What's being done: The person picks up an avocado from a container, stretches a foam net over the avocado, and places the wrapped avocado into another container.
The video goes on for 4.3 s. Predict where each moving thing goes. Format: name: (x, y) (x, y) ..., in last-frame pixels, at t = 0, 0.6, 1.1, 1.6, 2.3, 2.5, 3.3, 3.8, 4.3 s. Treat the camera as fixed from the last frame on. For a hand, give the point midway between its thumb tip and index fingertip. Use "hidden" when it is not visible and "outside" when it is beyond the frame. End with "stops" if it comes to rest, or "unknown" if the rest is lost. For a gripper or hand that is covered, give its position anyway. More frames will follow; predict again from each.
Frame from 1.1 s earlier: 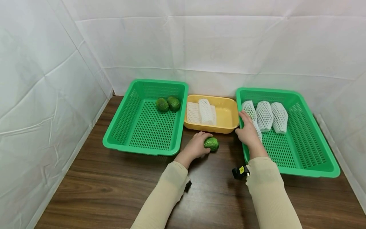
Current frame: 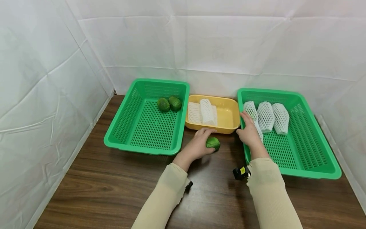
green avocado: (213, 144) (213, 144) (213, 144) (213, 144) (213, 144) (213, 144) (213, 144) (206, 146) (220, 116)
white foam net sleeve: (206, 111) (206, 111) (206, 111) (212, 107) (202, 124) stops
left hand: (216, 138) (196, 122) (196, 123) (197, 125) (198, 123) (196, 122) (202, 128) stops
right hand: (240, 120) (239, 120) (214, 114) (220, 106) (208, 115) unknown

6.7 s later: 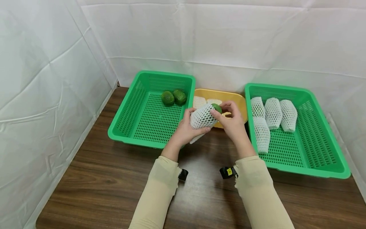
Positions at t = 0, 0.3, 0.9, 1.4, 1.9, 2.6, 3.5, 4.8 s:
green avocado: (212, 112) (211, 112) (205, 117) (201, 120) (200, 123) (201, 121) (275, 114) (280, 139)
white foam net sleeve: (202, 119) (203, 120) (200, 122) (200, 125) (199, 127) (201, 123) (275, 116) (280, 140)
left hand: (204, 118) (206, 118) (206, 117) (206, 117) (205, 115) (197, 109) (199, 117) (199, 119)
right hand: (216, 108) (216, 108) (212, 111) (208, 115) (210, 119) (208, 117) (278, 110) (278, 132)

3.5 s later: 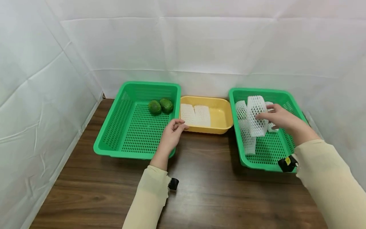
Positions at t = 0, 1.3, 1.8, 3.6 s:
green avocado: (257, 114) (264, 138) (268, 141) hidden
white foam net sleeve: (257, 116) (264, 139) (268, 142) (265, 139)
left hand: (187, 123) (187, 125) (188, 124) (155, 72)
right hand: (259, 110) (262, 131) (266, 131) (236, 121)

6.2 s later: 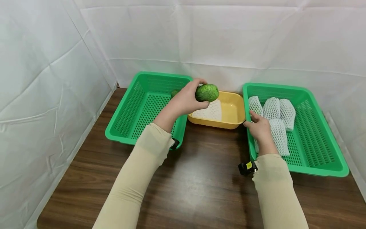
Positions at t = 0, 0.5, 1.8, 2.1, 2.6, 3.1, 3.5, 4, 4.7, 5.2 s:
green avocado: (207, 93) (214, 102) (219, 133) (218, 136) (215, 139) (215, 140) stops
left hand: (208, 94) (216, 102) (219, 131) (217, 134) (215, 137) (216, 138) (216, 137) (200, 120) (191, 122) (191, 122)
right hand: (248, 116) (247, 116) (248, 116) (247, 116) (247, 116) (247, 116) (247, 116) (247, 116) (216, 110) (216, 113)

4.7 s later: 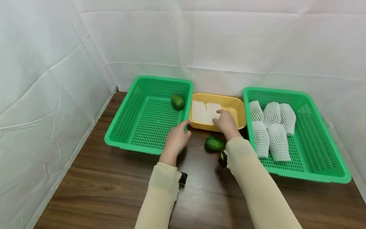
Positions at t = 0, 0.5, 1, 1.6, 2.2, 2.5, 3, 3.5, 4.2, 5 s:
green avocado: (214, 144) (214, 144) (214, 144) (214, 144) (214, 144) (214, 144) (214, 144) (211, 144) (218, 96) (214, 101)
white foam net sleeve: (213, 113) (214, 111) (215, 108) (220, 108) (212, 111) (211, 113) (202, 117) (200, 119) (201, 122) (201, 123)
left hand: (192, 126) (192, 126) (192, 126) (200, 114) (196, 112) (202, 112) (203, 115) (205, 117) stops
right hand: (216, 114) (217, 117) (223, 109) (222, 113) (229, 109) (219, 110) (217, 125) (209, 141) (225, 97) (216, 98)

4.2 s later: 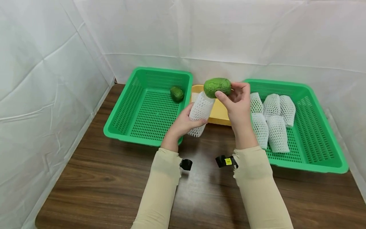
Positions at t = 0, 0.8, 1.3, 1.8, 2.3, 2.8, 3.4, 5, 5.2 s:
green avocado: (217, 88) (213, 93) (207, 98) (200, 106) (197, 113) (196, 115) (196, 116) hidden (303, 130)
white foam net sleeve: (200, 114) (200, 116) (198, 117) (196, 118) (195, 120) (195, 121) (195, 118) hidden (303, 131)
left hand: (205, 112) (205, 111) (205, 110) (203, 108) (203, 107) (203, 106) (197, 101) (192, 122) (192, 122)
right hand: (225, 89) (216, 91) (210, 94) (208, 100) (204, 106) (203, 109) (204, 106) unknown

